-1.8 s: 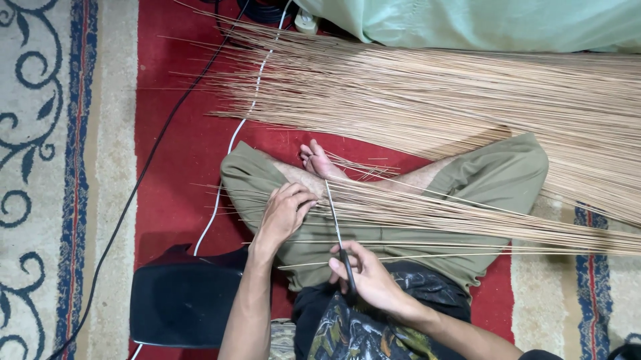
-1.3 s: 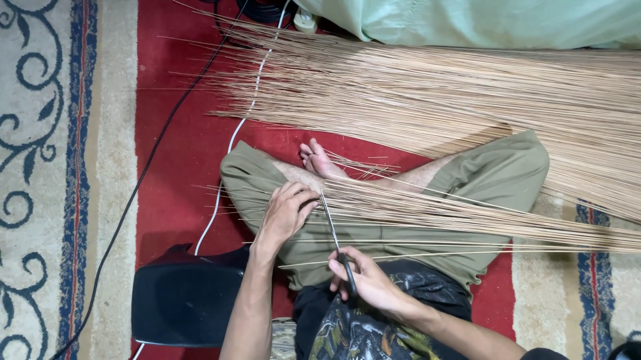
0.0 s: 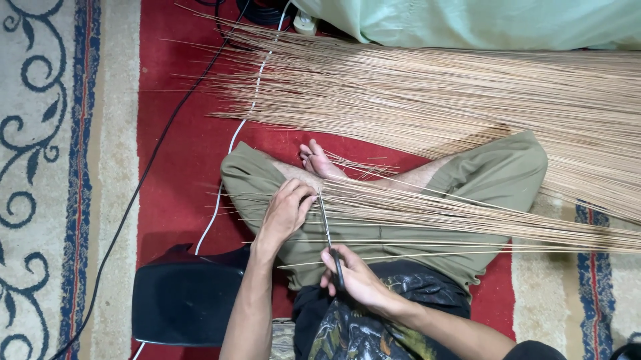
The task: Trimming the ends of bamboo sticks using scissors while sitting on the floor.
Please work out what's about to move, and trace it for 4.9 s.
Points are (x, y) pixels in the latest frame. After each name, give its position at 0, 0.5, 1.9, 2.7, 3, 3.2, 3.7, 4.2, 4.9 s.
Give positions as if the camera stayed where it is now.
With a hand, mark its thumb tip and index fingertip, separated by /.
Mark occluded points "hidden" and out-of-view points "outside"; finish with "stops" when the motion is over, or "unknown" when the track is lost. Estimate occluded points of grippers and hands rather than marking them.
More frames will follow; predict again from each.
black-handled scissors: (330, 248) (324, 243) (323, 227) (323, 226) (322, 227) (322, 227) (323, 228) (320, 235) (379, 172)
left hand: (313, 198)/(314, 196) (315, 198)/(314, 194) (318, 199)/(320, 196) (316, 201)/(319, 198) (317, 201)/(320, 199) (316, 201)/(320, 198) (317, 201)/(322, 198) (310, 193)/(315, 190) (338, 194)/(345, 190)
right hand: (325, 254)/(318, 256) (315, 249)/(313, 251) (313, 236)/(310, 238) (316, 231)/(311, 237) (316, 232)/(310, 238) (315, 233)/(310, 239) (311, 239)/(311, 242) (307, 250)/(313, 247) (349, 198)/(367, 177)

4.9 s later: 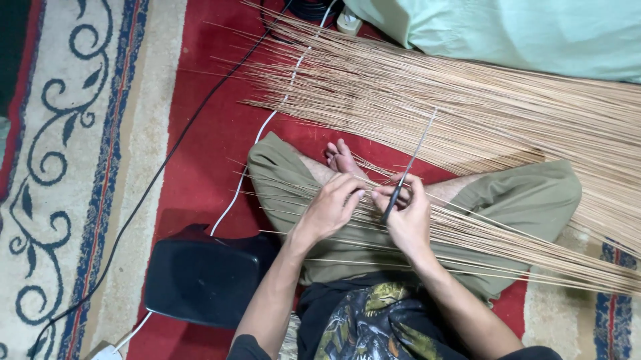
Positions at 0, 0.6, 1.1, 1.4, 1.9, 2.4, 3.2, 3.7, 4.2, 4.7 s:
black-handled scissors: (405, 175) (436, 160) (437, 164) (445, 163) (394, 189) (348, 232) (342, 232) (339, 219) (338, 214) (338, 214)
small bundle of bamboo sticks: (448, 230) (462, 239) (460, 238) (456, 233) (453, 229) (449, 220) (443, 218) stops
left hand: (361, 192)/(368, 189) (400, 182)/(402, 181) (394, 182)/(399, 173) (387, 184)/(392, 175) (349, 187)/(355, 180) (330, 190)/(334, 185) (329, 185)/(334, 178) (329, 183)/(333, 180) (330, 189)/(331, 186) (332, 187)/(339, 183)
right hand: (372, 197)/(392, 178) (412, 184)/(427, 163) (426, 190)/(434, 169) (424, 187)/(437, 169) (373, 217)/(384, 193) (335, 262)/(338, 244) (332, 243)/(330, 245) (329, 228)/(326, 231) (330, 220)/(326, 225) (327, 221)/(326, 227)

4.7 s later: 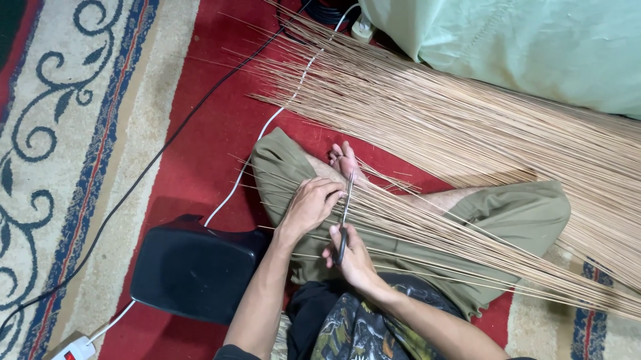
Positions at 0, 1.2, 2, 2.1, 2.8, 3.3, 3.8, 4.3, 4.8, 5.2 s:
black-handled scissors: (345, 220) (395, 188) (438, 170) (436, 170) (364, 181) (264, 215) (244, 238) (279, 236) (330, 220) (395, 207)
small black plastic stool: (192, 271) (192, 271) (192, 271) (192, 271) (192, 271) (203, 270) (208, 271) (240, 268) (249, 274) (249, 274)
small bundle of bamboo sticks: (439, 231) (442, 236) (454, 244) (455, 243) (419, 225) (419, 225) (419, 225) (419, 225) (419, 225) (458, 241)
left hand: (340, 194)/(347, 190) (354, 201)/(361, 199) (373, 208)/(379, 196) (376, 209)/(380, 197) (314, 177)/(315, 166) (201, 210)/(192, 197) (183, 242)/(153, 239) (231, 226)/(211, 210) (271, 163)/(261, 146) (361, 183)/(378, 182)
right hand: (334, 226)/(330, 233) (366, 207)/(384, 192) (415, 189)/(431, 174) (412, 191)/(429, 176) (345, 205)/(357, 187) (252, 245)/(267, 224) (236, 268)/(249, 244) (296, 262)/(293, 237) (318, 239)/(328, 213) (352, 226)/(377, 197)

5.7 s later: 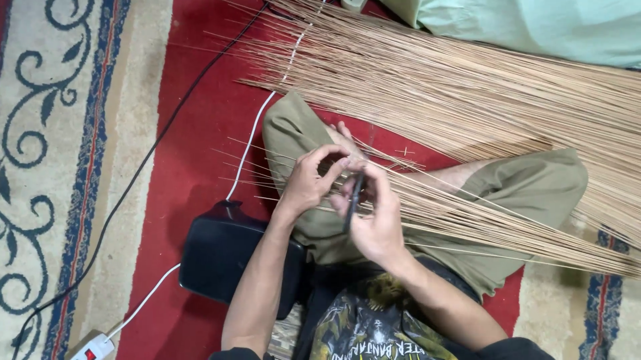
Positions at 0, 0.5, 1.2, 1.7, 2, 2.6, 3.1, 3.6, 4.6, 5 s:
black-handled scissors: (358, 183) (270, 205) (377, 222) (375, 220) (369, 210) (368, 202) (367, 198) (365, 199) (368, 210) (421, 170)
small bundle of bamboo sticks: (446, 212) (455, 210) (468, 214) (466, 216) (464, 214) (468, 216) (469, 218) stops
left hand: (346, 162)/(350, 155) (359, 159)/(361, 153) (359, 169)/(364, 163) (367, 161)/(371, 156) (365, 163)/(370, 161) (361, 167)/(366, 165) (361, 170)/(365, 169) (361, 169)/(364, 167) (354, 158)/(361, 153) (378, 173)/(385, 169)
right hand: (330, 196)/(350, 164) (275, 236)/(284, 198) (375, 232)/(358, 232) (369, 231)/(357, 230) (364, 220)/(351, 219) (360, 208)/(351, 209) (359, 205)/(351, 208) (355, 206)/(349, 209) (351, 221)/(353, 220) (391, 186)/(408, 170)

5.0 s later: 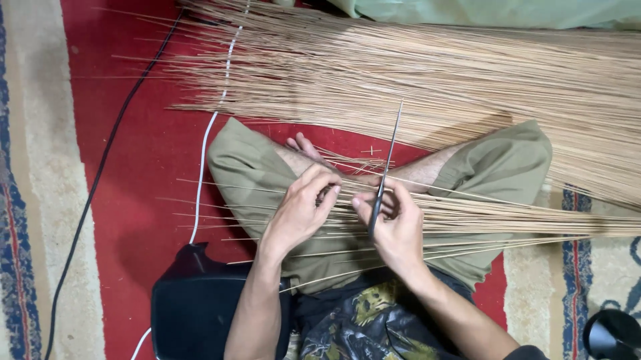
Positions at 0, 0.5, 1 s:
black-handled scissors: (384, 180) (400, 171) (406, 154)
small bundle of bamboo sticks: (436, 215) (462, 215) (460, 219)
left hand: (337, 190)/(345, 184) (368, 201)/(374, 197) (381, 179)/(380, 169)
right hand: (354, 202)/(370, 181) (385, 203)/(389, 179) (398, 180)/(402, 159)

